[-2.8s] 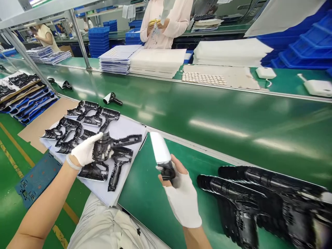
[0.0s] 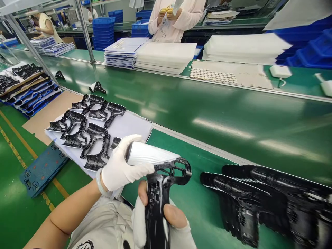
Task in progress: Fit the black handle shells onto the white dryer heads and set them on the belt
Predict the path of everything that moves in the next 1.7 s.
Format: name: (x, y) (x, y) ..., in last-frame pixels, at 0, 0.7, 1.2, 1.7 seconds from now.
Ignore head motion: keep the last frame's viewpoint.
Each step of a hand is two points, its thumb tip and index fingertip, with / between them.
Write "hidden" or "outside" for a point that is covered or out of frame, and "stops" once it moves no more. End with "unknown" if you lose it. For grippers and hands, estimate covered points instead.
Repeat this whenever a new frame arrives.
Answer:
white and black dryer shell: (158, 173) (159, 176) (164, 181) (159, 182)
left hand: (150, 163)/(141, 139) (153, 177)/(143, 139) (161, 204)/(148, 144) (162, 210)/(149, 146)

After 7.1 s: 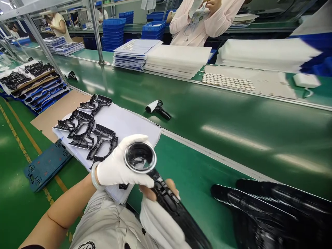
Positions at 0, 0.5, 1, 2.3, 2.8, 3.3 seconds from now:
white and black dryer shell: (153, 176) (162, 175) (163, 179) (176, 187) (193, 199) (192, 203)
left hand: (156, 187)/(148, 141) (146, 176)/(144, 141) (141, 153)/(145, 144) (143, 156)/(153, 145) (172, 212)/(155, 144) (170, 216)/(155, 147)

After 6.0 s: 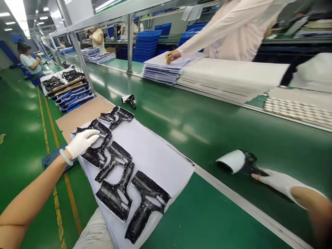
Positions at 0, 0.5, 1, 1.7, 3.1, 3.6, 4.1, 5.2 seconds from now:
white and black dryer shell: (122, 115) (122, 115) (122, 116) (175, 188) outside outside outside outside
black dryer half shell: (108, 116) (110, 116) (87, 110) (119, 158) outside hidden hidden hidden
left hand: (99, 135)/(100, 133) (111, 118)/(108, 118) (79, 110)/(83, 118) (112, 148)/(117, 156) (151, 229)/(175, 229) outside/(178, 205) outside/(162, 202) outside/(169, 223)

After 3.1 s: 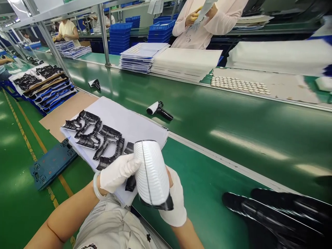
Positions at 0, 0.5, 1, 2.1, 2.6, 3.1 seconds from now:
white and black dryer shell: (153, 173) (151, 177) (166, 172) (169, 187) (187, 199) (180, 201)
left hand: (142, 157)/(158, 160) (162, 203)/(158, 146) (153, 186)/(147, 147) (166, 205)/(152, 151) (176, 221)/(156, 152) (178, 230)/(160, 155)

